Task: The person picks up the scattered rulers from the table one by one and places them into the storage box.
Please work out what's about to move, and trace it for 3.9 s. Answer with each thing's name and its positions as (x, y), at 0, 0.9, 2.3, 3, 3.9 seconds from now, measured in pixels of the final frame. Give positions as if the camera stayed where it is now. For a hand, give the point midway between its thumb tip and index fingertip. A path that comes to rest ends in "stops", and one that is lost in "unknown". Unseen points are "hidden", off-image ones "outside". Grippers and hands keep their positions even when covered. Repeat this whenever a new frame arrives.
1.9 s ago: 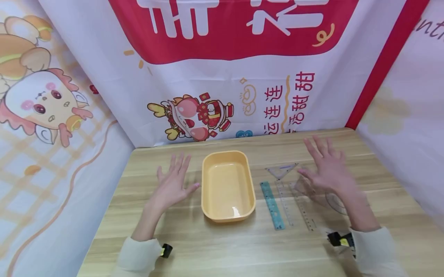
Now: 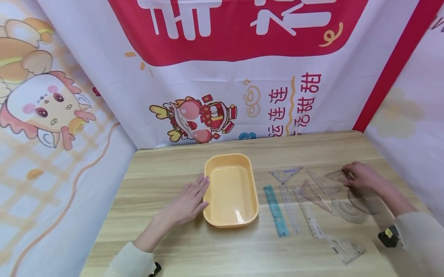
small clear set square: (336, 176) (337, 176) (325, 161) (289, 164) (250, 172)
right hand: (339, 177) (339, 175) (322, 164) (289, 168) (255, 175)

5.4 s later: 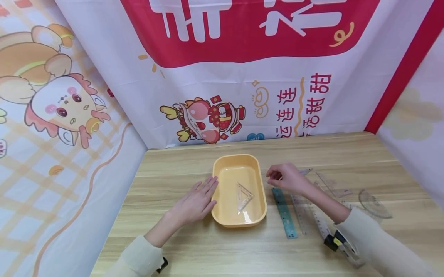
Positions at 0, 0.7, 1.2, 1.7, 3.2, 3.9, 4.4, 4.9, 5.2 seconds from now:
teal straight ruler: (284, 212) (284, 212) (284, 210) (283, 206) (260, 190) (248, 187) (249, 196) stops
right hand: (264, 180) (277, 201) (275, 202) (274, 197) (254, 181) (242, 180) (250, 176) (269, 179) (282, 185)

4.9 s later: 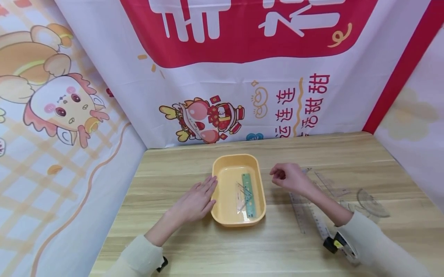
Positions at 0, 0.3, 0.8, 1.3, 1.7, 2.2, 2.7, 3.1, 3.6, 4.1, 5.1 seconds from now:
narrow clear straight ruler: (298, 212) (298, 212) (298, 212) (295, 207) (293, 206) (288, 207) (286, 207) (287, 208) (283, 202) (275, 198) (258, 189)
right hand: (268, 178) (282, 185) (293, 200) (291, 204) (289, 204) (285, 207) (282, 210) (280, 204) (276, 194) (270, 188) (253, 180)

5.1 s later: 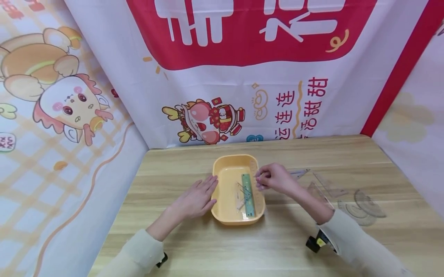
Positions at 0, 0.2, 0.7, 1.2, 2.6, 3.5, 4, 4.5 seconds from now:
narrow clear straight ruler: (258, 189) (252, 189) (241, 189) (240, 196) stops
clear set square with blue markings: (298, 174) (298, 174) (298, 174) (298, 174) (287, 175) (280, 168) (274, 169) (260, 175)
right hand: (253, 179) (249, 180) (240, 182) (248, 176) (287, 176) (280, 170) (274, 171) (259, 175)

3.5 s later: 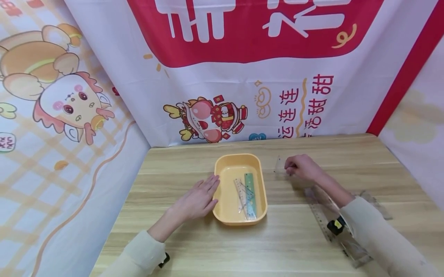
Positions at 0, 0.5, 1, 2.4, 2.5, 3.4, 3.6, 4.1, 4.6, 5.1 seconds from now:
clear set square with blue markings: (283, 168) (277, 170) (263, 176) (236, 200) stops
clear straight ruler with dark markings: (319, 216) (319, 216) (319, 216) (319, 216) (319, 216) (319, 216) (319, 216) (316, 215) (316, 213) (307, 211)
right hand: (283, 170) (277, 172) (261, 176) (239, 190) (241, 188) (283, 185) (294, 188) (312, 208) (311, 212) (306, 209)

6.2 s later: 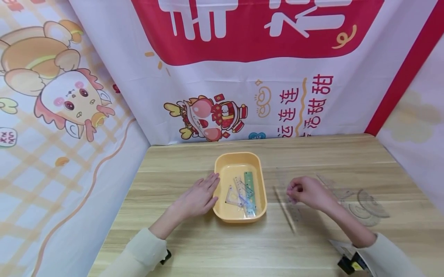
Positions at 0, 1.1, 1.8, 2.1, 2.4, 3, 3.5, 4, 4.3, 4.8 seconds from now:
clear straight ruler with dark markings: (287, 197) (254, 188) (238, 200) stops
right hand: (284, 193) (250, 179) (237, 193) (239, 191) (248, 188) (288, 188) (311, 190) stops

